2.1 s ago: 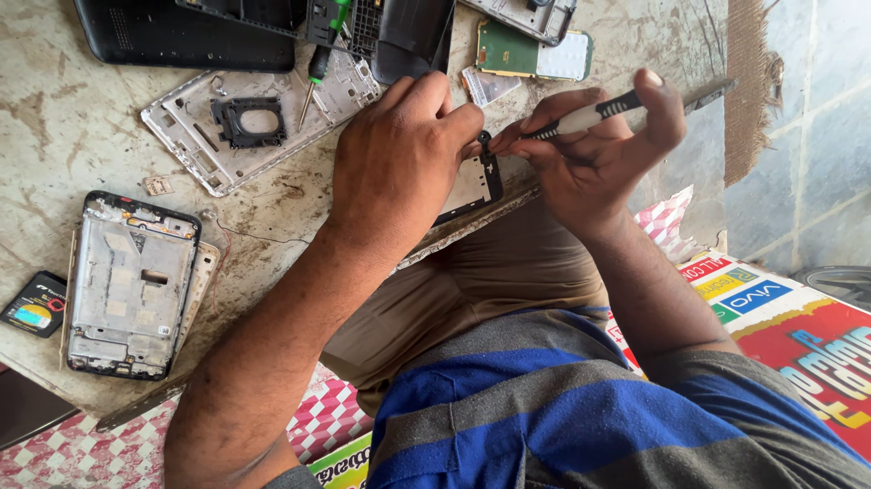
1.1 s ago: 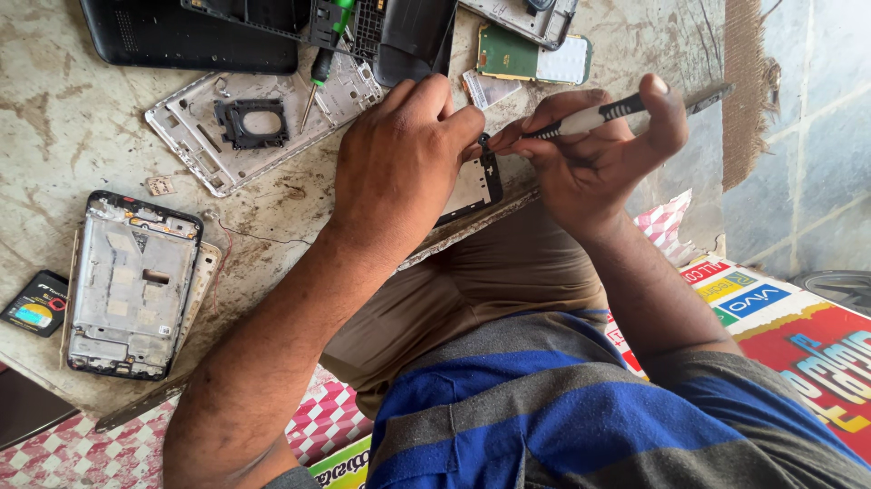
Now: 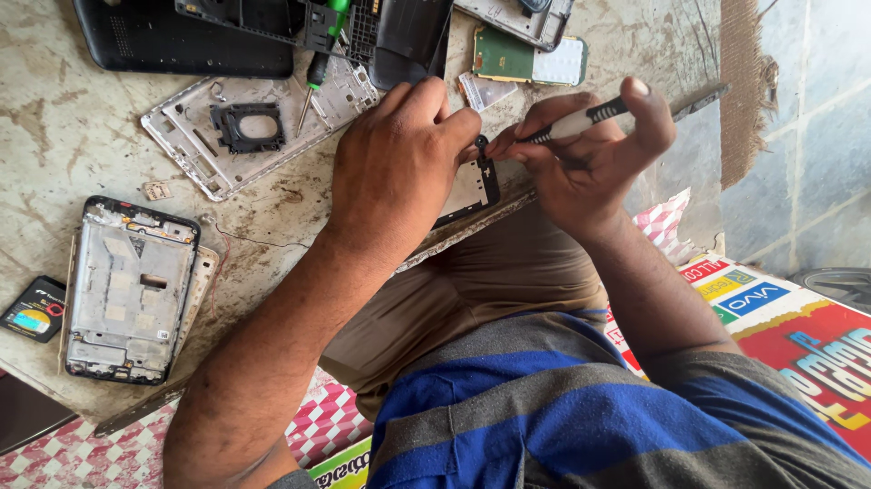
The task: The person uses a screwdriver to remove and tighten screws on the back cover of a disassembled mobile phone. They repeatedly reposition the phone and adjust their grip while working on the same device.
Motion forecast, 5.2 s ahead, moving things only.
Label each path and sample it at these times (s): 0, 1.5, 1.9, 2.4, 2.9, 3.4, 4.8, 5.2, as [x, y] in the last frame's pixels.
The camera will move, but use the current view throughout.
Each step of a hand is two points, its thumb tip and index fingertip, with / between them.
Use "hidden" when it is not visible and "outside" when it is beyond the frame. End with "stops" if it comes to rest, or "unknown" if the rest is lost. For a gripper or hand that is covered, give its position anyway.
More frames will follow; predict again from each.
right hand: [522, 139]/[635, 85] [524, 134]/[630, 80] [518, 140]/[617, 89] [522, 136]/[630, 86] [522, 135]/[628, 84] [518, 137]/[620, 90] [519, 135]/[617, 79] [517, 135]/[616, 75]

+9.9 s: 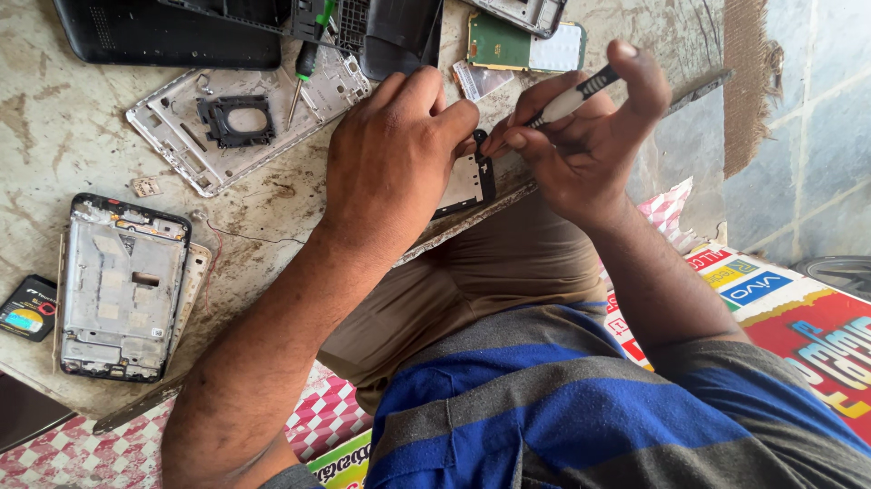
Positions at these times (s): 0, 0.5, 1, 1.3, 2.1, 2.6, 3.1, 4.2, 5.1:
black and white precision screwdriver: [561, 106] [561, 97] [558, 106] [553, 97] [564, 97] [566, 99] [565, 97] [612, 86] [614, 80]
black phone frame with silver plate: [450, 185] [450, 186] [452, 186] [450, 186] [451, 184] [453, 184] [451, 185] [458, 179] [433, 180]
left hand: [457, 137]/[460, 128] [452, 136]/[459, 127] [454, 135]/[459, 128] [449, 139]/[457, 129] [454, 134]/[459, 129] [453, 135]/[461, 125] [452, 133]/[461, 126] [494, 161]/[477, 121] [430, 74]/[386, 75]
right hand: [516, 129]/[617, 56] [516, 122]/[617, 45] [513, 127]/[617, 48] [509, 127]/[606, 40] [519, 122]/[620, 43] [515, 123]/[628, 40] [518, 122]/[624, 42] [559, 105]/[708, 35] [568, 88]/[713, 19]

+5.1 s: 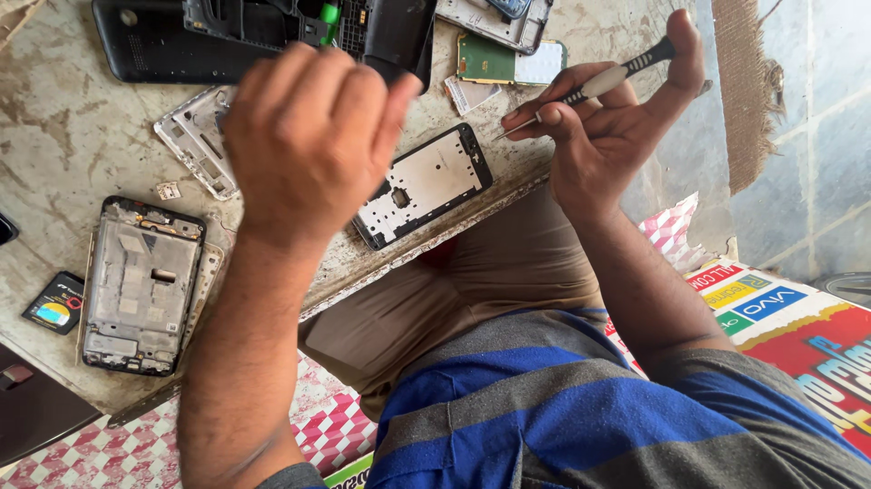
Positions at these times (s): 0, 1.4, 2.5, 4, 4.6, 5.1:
black and white precision screwdriver: [593, 88] [552, 184] [555, 188] stops
left hand: [417, 87]/[376, 89] [447, 172]/[449, 109] [453, 181]/[439, 134] stops
right hand: [549, 97]/[684, 30] [524, 173]/[525, 168] [519, 177]/[526, 175] stops

